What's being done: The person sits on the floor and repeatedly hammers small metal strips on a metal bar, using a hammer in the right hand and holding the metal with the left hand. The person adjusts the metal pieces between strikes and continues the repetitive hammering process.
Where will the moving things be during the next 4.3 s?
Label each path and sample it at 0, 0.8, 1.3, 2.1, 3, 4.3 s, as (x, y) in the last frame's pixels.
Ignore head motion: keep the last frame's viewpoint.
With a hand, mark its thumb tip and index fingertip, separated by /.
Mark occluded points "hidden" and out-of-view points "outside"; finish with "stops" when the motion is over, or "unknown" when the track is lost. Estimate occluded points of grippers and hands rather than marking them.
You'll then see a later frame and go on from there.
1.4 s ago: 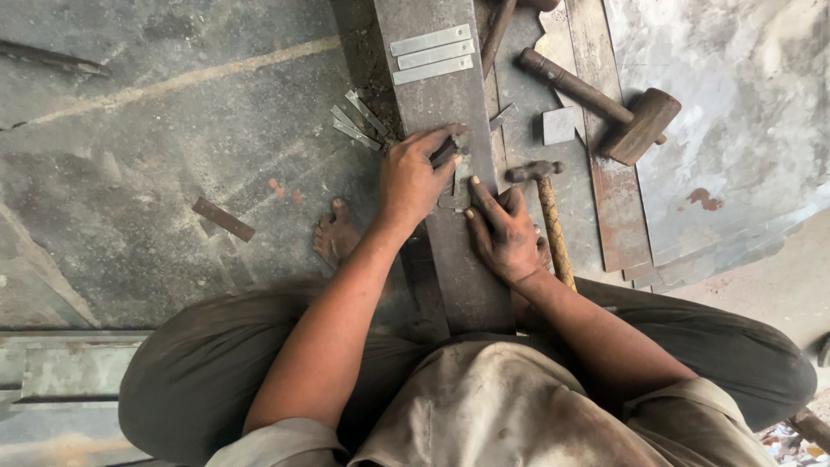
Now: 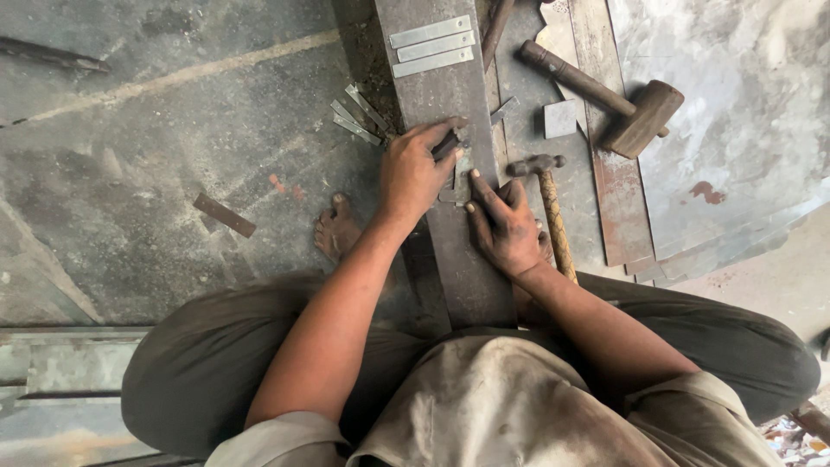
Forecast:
right hand: (471, 207)/(474, 173) (472, 205)/(478, 169) (472, 206)/(475, 169) (472, 206)/(466, 176) (470, 206)/(467, 175) (465, 203)/(471, 142)

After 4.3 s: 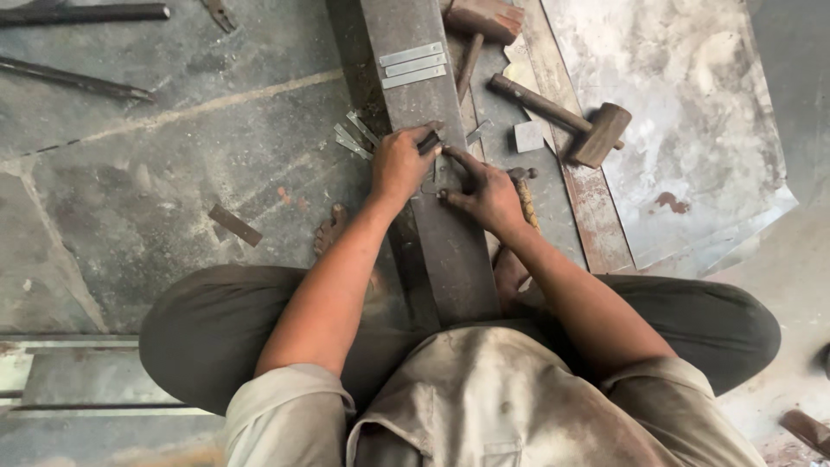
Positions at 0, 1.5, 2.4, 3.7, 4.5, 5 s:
ball-peen hammer: (525, 201) (525, 201) (525, 201) (520, 156) (536, 211) (533, 158)
dark steel punch: (428, 143) (418, 147) (430, 153) (442, 158) (424, 171) (427, 140)
dark metal template plate with holes: (442, 169) (440, 170) (440, 173) hidden (438, 222) (438, 222)
left hand: (442, 148)/(439, 121) (434, 156)/(426, 143) (441, 161)/(429, 140) (464, 145)/(451, 121) (440, 177)/(425, 169) (442, 149)/(431, 134)
right hand: (448, 201)/(451, 147) (444, 197)/(450, 142) (447, 193)/(454, 144) (504, 213)/(516, 189) (489, 236)/(492, 237) (496, 209)/(506, 215)

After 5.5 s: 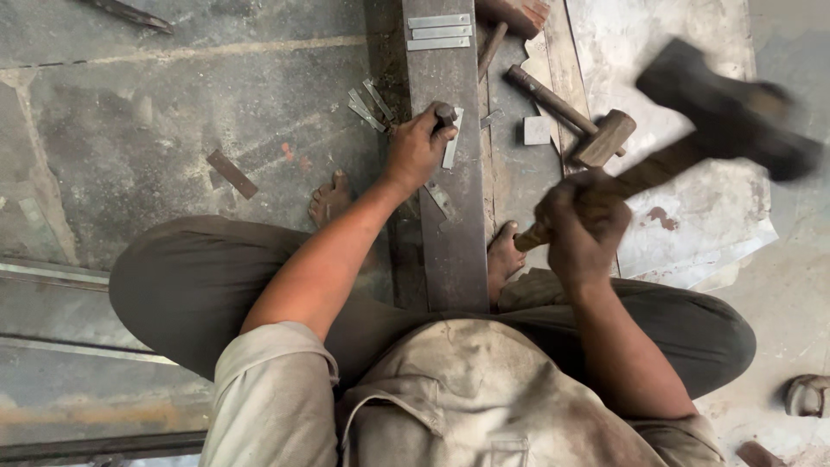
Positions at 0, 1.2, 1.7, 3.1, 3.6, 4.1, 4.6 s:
ball-peen hammer: (668, 158) (779, 268) (500, 160) (514, 184) (507, 182) (502, 223) (499, 221)
dark steel punch: (444, 117) (450, 124) (416, 110) (403, 111) (376, 86) (418, 80) (417, 127)
small silver metal strip: (453, 137) (453, 137) (453, 137) (425, 120) (383, 112) (344, 105) (344, 105)
small silver metal strip: (438, 44) (438, 44) (438, 44) (438, 44) (438, 44) (440, 60) (432, 114)
left hand: (457, 128)/(447, 106) (459, 136)/(453, 113) (440, 117)/(415, 103) (432, 127)/(403, 115) (395, 83)/(366, 85) (419, 86)/(418, 56) (433, 128)/(406, 130)
right hand: (557, 194)/(564, 194) (616, 227)/(629, 241) (523, 209)/(535, 199) (504, 208)/(518, 204) (476, 195)/(494, 171) (479, 183)/(497, 170) (470, 183)/(485, 170)

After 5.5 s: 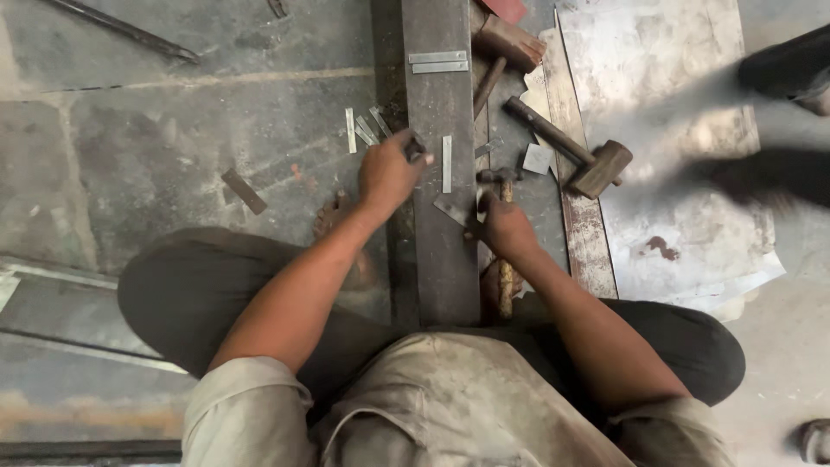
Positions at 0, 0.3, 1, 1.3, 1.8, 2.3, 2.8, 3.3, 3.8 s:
dark steel punch: (415, 149) (434, 158) (428, 153) (431, 151) (430, 152) (430, 152) (432, 155) (431, 152) (428, 149)
dark metal template plate with holes: (453, 210) (450, 196) (445, 158) stops
left hand: (430, 156)/(415, 144) (452, 174)/(441, 132) (442, 164)/(437, 131) (443, 162)/(436, 124) (443, 165)/(441, 136) stops
right hand: (469, 235)/(485, 209) (506, 200)/(511, 196) (459, 186)/(469, 182) (453, 206)/(469, 186) (454, 206)/(465, 183) (452, 200)/(460, 172) stops

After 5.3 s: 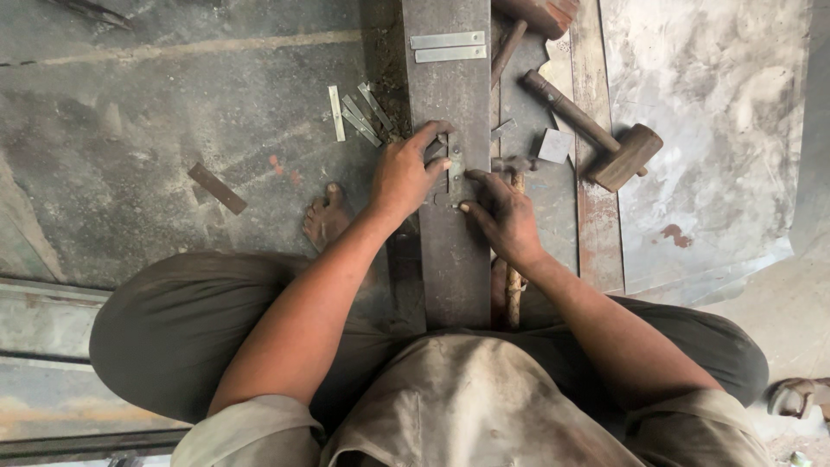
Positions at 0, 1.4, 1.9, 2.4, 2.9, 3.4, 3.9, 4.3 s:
dark steel punch: (434, 150) (436, 149) (435, 147) (435, 149) (436, 148) (436, 146) (432, 140) (407, 119)
left hand: (452, 163)/(449, 127) (450, 163)/(445, 126) (451, 161)/(448, 124) (452, 161)/(450, 126) (450, 161)/(449, 126) (449, 159)/(446, 125) (445, 154)/(437, 120) (419, 140)/(413, 118)
right hand: (464, 208)/(471, 173) (469, 208)/(470, 161) (467, 209)/(465, 163) (467, 211)/(464, 164) (467, 207)/(462, 162) (466, 208)/(465, 161) (463, 208)/(461, 156) (462, 207)/(463, 153)

